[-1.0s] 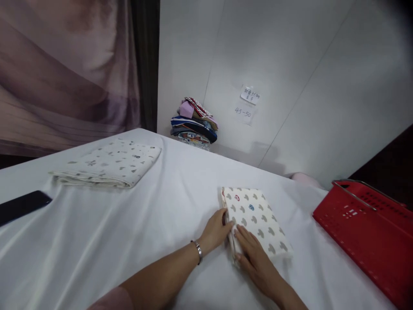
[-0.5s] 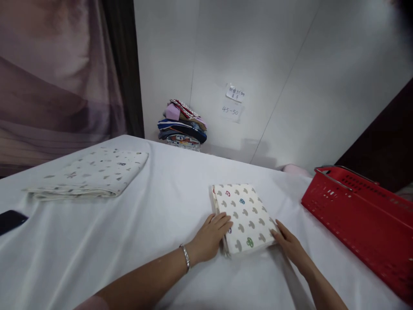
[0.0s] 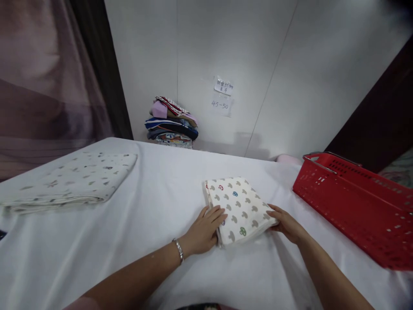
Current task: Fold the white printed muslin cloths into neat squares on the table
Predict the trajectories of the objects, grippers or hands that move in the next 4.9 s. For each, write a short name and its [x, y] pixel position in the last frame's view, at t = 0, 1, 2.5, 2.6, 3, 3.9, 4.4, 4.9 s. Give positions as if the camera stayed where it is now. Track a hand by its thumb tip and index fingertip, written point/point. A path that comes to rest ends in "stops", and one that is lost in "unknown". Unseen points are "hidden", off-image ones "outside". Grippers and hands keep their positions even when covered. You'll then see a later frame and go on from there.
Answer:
white mushroom-print muslin cloth: [237, 206] [238, 203] [239, 217] [229, 216] [224, 214] [228, 215] [226, 216] [207, 197]
left hand: [212, 235]/[228, 216] [236, 235]/[253, 218] [209, 182]/[209, 174] [203, 188]/[200, 184] [200, 197]/[195, 190] [197, 195]/[195, 189] [194, 193]/[193, 187] [175, 192]/[175, 188]
right hand: [267, 211]/[264, 205] [269, 205]/[265, 196] [248, 178]/[246, 179] [235, 186]/[235, 184] [229, 201]/[227, 193] [221, 254]/[213, 233] [251, 214]/[256, 206] [230, 190]/[230, 183]

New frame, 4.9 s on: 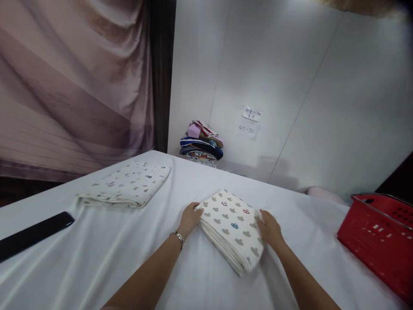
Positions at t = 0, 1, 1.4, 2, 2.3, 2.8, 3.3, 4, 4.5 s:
left hand: [200, 210]/[200, 206] [221, 242]/[226, 234] [219, 240]/[224, 238] [219, 240]/[223, 239] [218, 238]/[223, 236] [214, 233]/[223, 234] [215, 231]/[222, 234] [219, 236]/[223, 239] [220, 243]/[225, 238]

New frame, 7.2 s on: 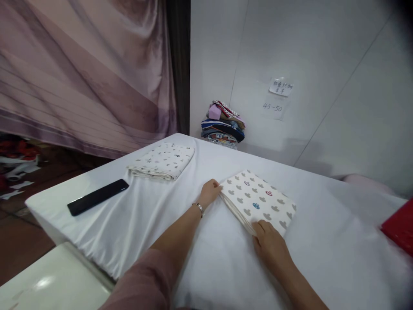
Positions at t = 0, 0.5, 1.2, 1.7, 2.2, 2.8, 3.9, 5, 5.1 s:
white mushroom-print muslin cloth: [256, 199] [258, 199] [253, 199] [254, 199] [256, 202] [260, 203] [264, 204] stops
left hand: [221, 186]/[219, 187] [235, 191]/[236, 184] [239, 199]/[239, 189] [238, 190]/[235, 180] [233, 186]/[231, 188] [249, 201]/[245, 189] [251, 215]/[246, 200] [251, 194]/[246, 184] [250, 193]/[244, 183]
right hand: [258, 236]/[253, 232] [259, 235]/[251, 231] [250, 207]/[254, 196] [259, 209]/[260, 199] [285, 201]/[290, 193] [268, 208]/[268, 199] [267, 208]/[266, 196] [282, 209]/[283, 199] [289, 211]/[292, 201]

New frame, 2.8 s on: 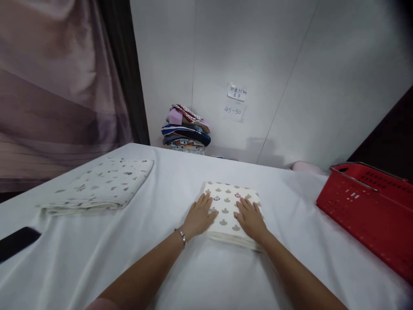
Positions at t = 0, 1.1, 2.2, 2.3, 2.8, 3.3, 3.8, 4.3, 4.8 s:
white mushroom-print muslin cloth: [228, 210] [231, 211] [232, 211] [232, 211] [238, 210] stops
left hand: [217, 212]/[213, 199] [219, 228]/[214, 211] [218, 203]/[213, 193] [218, 203]/[212, 193] [216, 209]/[207, 196] [205, 203]/[204, 192] [205, 198]/[209, 191] [205, 196]/[210, 188] [228, 211]/[229, 201]
right hand: [236, 214]/[235, 204] [235, 214]/[233, 201] [248, 211]/[249, 200] [254, 211]/[257, 200] [261, 204]/[267, 192] [228, 233]/[225, 215] [228, 247]/[224, 224] [227, 247]/[223, 225] [233, 235]/[228, 216]

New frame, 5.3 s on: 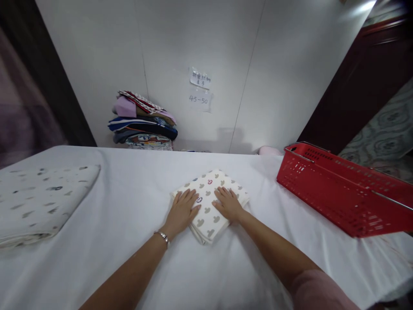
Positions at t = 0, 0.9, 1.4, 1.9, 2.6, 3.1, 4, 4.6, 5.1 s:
left hand: [199, 206]/[200, 195] [199, 207]/[200, 196] [199, 207]/[200, 196] [199, 206]/[200, 196] [219, 242]/[223, 217] [218, 243]/[223, 220] unknown
right hand: [214, 203]/[214, 192] [250, 199]/[244, 193] [249, 198]/[246, 196] [249, 198]/[245, 193] [250, 198]/[245, 193] [249, 198]/[244, 193] [224, 185]/[225, 178] [216, 182]/[220, 173] [218, 185]/[220, 177]

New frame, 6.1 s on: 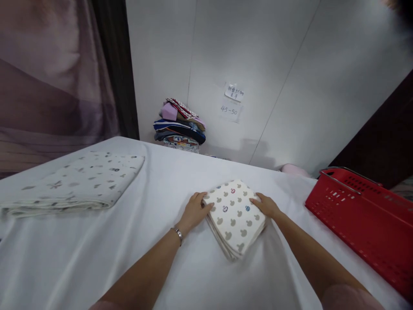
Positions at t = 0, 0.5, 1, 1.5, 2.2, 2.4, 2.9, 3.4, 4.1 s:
left hand: [211, 203]/[208, 195] [211, 208]/[210, 198] [210, 207]/[212, 197] [211, 209]/[210, 199] [216, 218]/[213, 209] [216, 218]/[213, 208] [215, 222]/[213, 211] [216, 223]/[213, 210] [215, 215]/[213, 208]
right hand: [252, 198]/[256, 193] [241, 207]/[243, 195] [233, 247]/[232, 224] unknown

